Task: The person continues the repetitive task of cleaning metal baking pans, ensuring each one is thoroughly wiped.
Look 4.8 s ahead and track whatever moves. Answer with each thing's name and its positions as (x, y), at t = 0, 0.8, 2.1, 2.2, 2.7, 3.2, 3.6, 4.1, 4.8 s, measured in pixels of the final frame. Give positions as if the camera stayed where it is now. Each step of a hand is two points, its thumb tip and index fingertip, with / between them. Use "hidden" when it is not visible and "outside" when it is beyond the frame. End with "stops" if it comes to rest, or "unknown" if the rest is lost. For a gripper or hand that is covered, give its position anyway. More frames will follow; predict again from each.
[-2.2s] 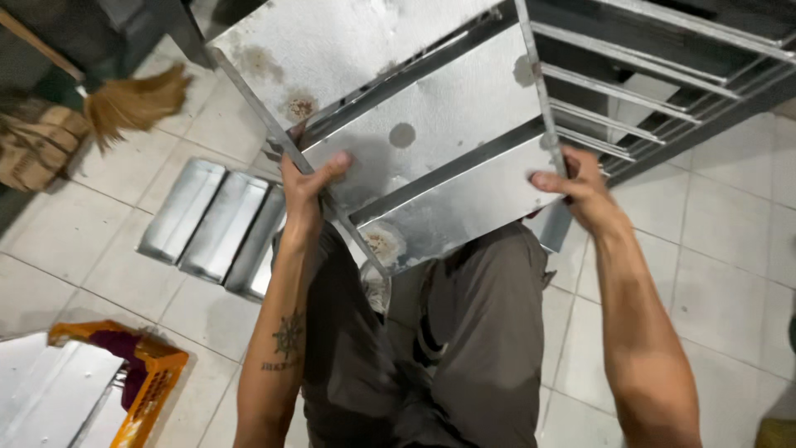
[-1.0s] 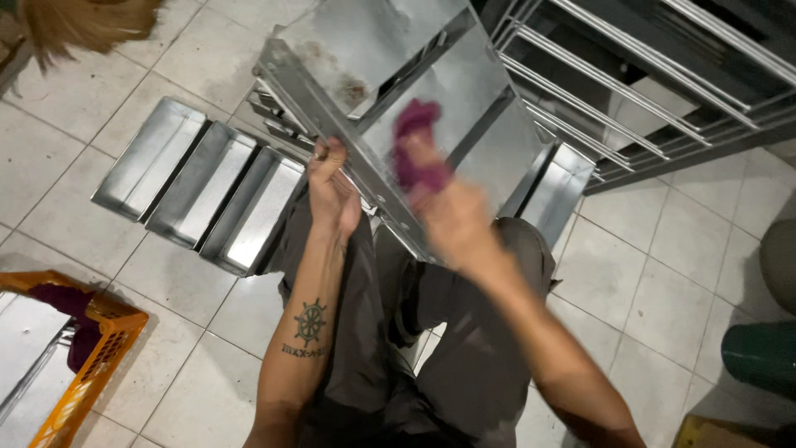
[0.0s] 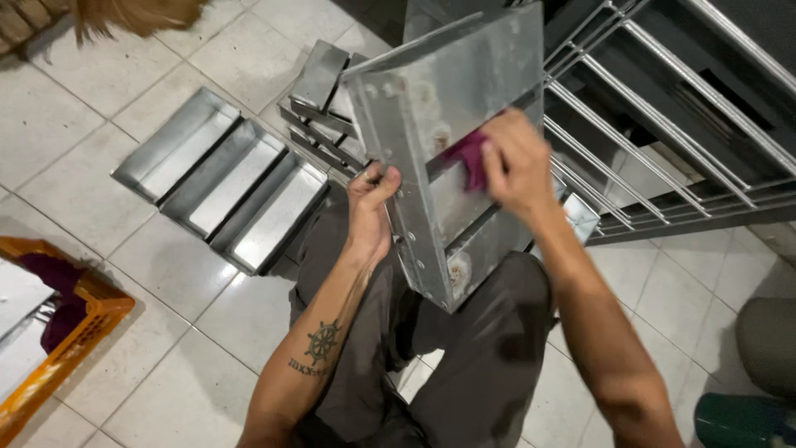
three-section metal loaf pan: (448, 156) (466, 153) (427, 164) (430, 169) (430, 177) (436, 183) (440, 191) (450, 190) (450, 190)
purple cleaning cloth: (470, 156) (478, 185) (446, 196) (438, 193) (448, 150) (438, 164) (433, 130) (461, 55) (529, 110)
left hand: (397, 175)/(390, 189) (412, 182)/(404, 191) (413, 173)/(422, 177) (407, 170)/(422, 177) (390, 180)/(432, 172) (378, 179)/(428, 172) (400, 180)/(443, 183) (446, 197)/(446, 194) (439, 193)/(436, 194)
right hand: (482, 149)/(477, 136) (493, 188)/(484, 169) (452, 219)/(452, 211) (456, 209)/(447, 200) (435, 179)/(424, 172) (431, 232)/(420, 202) (431, 161)/(424, 151) (527, 73)/(465, 41) (562, 116)/(557, 119)

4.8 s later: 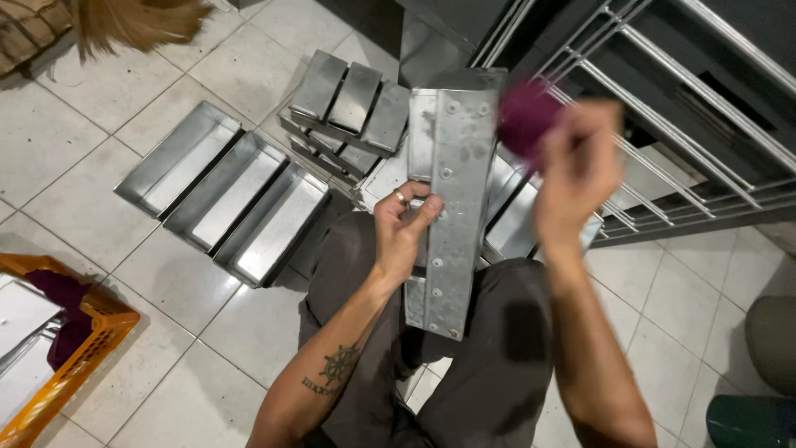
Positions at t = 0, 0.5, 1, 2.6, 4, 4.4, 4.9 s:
three-section metal loaf pan: (453, 199) (454, 194) (468, 181) (476, 186) (500, 199) (514, 185) (503, 189)
purple cleaning cloth: (530, 121) (484, 134) (489, 98) (564, 88) (420, 77) (416, 64) (556, 54)
left hand: (442, 203)/(438, 204) (417, 194)/(418, 207) (393, 198)/(386, 211) (385, 203)/(383, 207) (391, 201)/(388, 212) (396, 199)/(398, 211) (396, 199)/(397, 213)
right hand: (563, 126)/(559, 129) (499, 178)/(498, 173) (496, 150)/(502, 138) (558, 127)/(574, 68) (462, 65)/(483, 105) (417, 65)/(440, 111) (555, 6)/(610, 56)

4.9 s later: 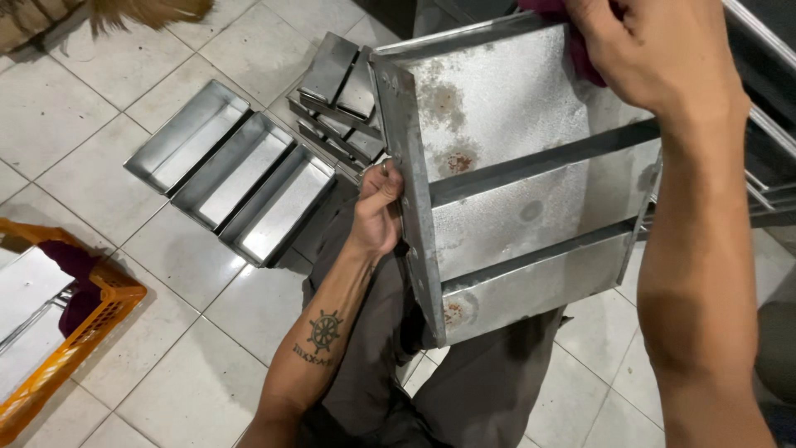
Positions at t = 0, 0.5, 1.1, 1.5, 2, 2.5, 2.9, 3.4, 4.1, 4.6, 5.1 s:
three-section metal loaf pan: (510, 174) (528, 171) (505, 168) (503, 176) (491, 173) (491, 167) (493, 170) (488, 171) (499, 175) (509, 182) (511, 177)
purple cleaning cloth: (572, 35) (475, 22) (524, 55) (542, 47) (557, 147) (517, 158) (505, 164) (566, 223) (508, 255) (539, 253) (494, 272)
left hand: (402, 181)/(402, 195) (404, 180)/(408, 193) (391, 176)/(400, 184) (397, 177)/(408, 190) (382, 168)/(399, 181) (382, 175)/(399, 184) (391, 176)/(401, 188) (379, 170)/(393, 184) (381, 174)/(397, 180) (388, 177)/(402, 184) (389, 173)/(408, 181)
right hand: outside/(628, 39) (502, 27)/(488, 35) (523, 123)/(529, 57) (535, 108)/(540, 48) (531, 209)/(526, 160) (502, 207)/(492, 171) (515, 177)/(506, 163) (608, 251)/(573, 239) (520, 273)/(531, 258) (537, 276)/(549, 261) (501, 295)/(509, 270)

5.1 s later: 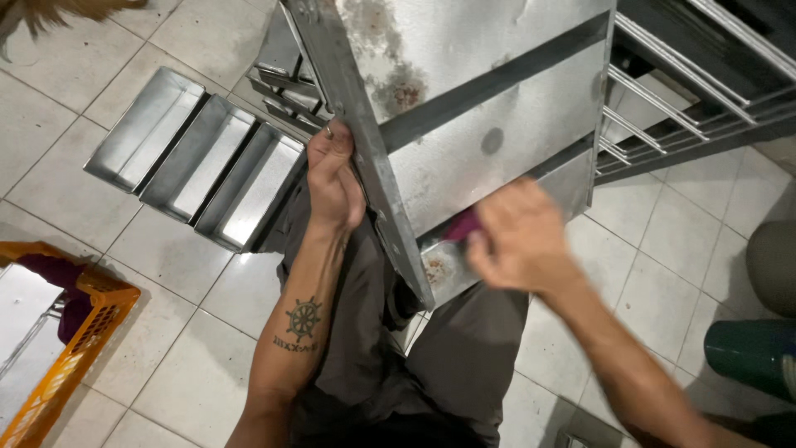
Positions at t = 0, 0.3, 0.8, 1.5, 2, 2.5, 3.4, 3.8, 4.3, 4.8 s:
three-section metal loaf pan: (463, 124) (457, 132) (450, 118) (424, 125) (426, 137) (450, 154) (471, 174) (451, 163) (411, 188) (412, 183)
purple cleaning cloth: (463, 227) (490, 222) (533, 182) (467, 225) (585, 190) (597, 197) (547, 224) (515, 203) (470, 192) (416, 190)
left hand: (336, 138)/(358, 144) (339, 142)/(356, 142) (326, 128)/(348, 134) (316, 119)/(337, 130) (307, 109)/(339, 108) (327, 77)/(347, 81) (407, 88)/(411, 102) (423, 150)/(407, 130) (383, 148)/(365, 126) (377, 157)/(349, 129)
right hand: (472, 248)/(477, 222) (497, 238)/(496, 215) (529, 203)/(522, 173) (480, 293)/(463, 240) (601, 186)/(590, 157) (614, 189)/(583, 175) (506, 242)/(560, 200) (466, 225)/(525, 180) (468, 212)/(476, 150) (404, 216)/(394, 157)

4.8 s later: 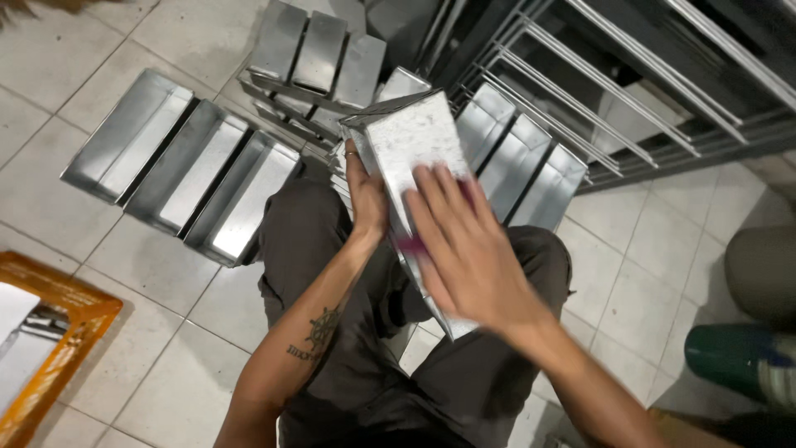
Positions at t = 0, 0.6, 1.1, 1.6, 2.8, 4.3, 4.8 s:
three-section metal loaf pan: (417, 199) (433, 207) (462, 178) (542, 168) (515, 169) (505, 169) (502, 179)
purple cleaning cloth: (435, 224) (510, 200) (560, 202) (592, 203) (555, 203) (471, 251) (524, 185)
left hand: (382, 172)/(352, 142) (408, 174)/(392, 142) (449, 188)/(428, 135) (532, 224)/(540, 196) (484, 222)/(484, 199) (459, 192)/(481, 190) (489, 200)/(478, 188)
right hand: (420, 249)/(414, 191) (511, 190)/(505, 159) (502, 234)/(504, 219) (581, 216)/(553, 198) (550, 214)/(556, 190) (494, 280)/(475, 273) (541, 216)/(529, 200)

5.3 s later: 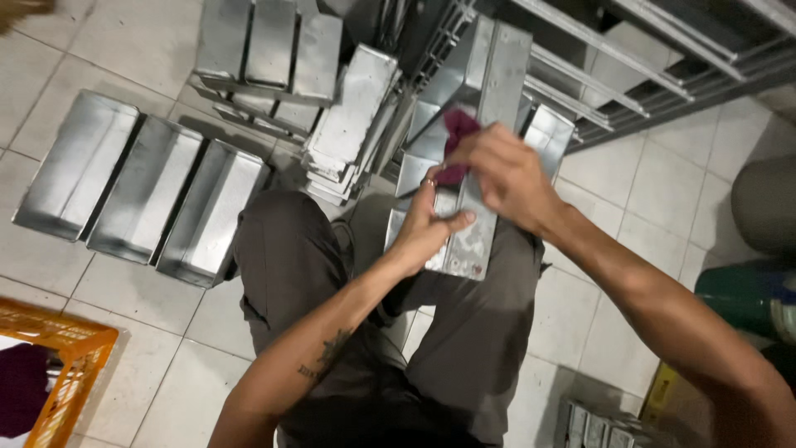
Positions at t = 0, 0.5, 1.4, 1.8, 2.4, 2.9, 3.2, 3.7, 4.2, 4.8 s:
purple cleaning cloth: (458, 139) (475, 106) (472, 196) (456, 257) (504, 98) (468, 125) (496, 41) (495, 26) (521, 38) (523, 54)
left hand: (473, 220)/(449, 172) (475, 219)/(455, 176) (439, 177)/(446, 169) (440, 178)/(442, 168) (446, 179)/(451, 173) (468, 202)/(431, 169) stops
right hand: (479, 162)/(452, 160) (494, 134)/(474, 128) (483, 248)/(469, 231) (490, 277)/(474, 282) (507, 127)/(499, 130) (494, 146)/(463, 155) (506, 53)/(481, 64) (515, 42)/(486, 44) (531, 59)/(515, 55) (530, 76)/(515, 72)

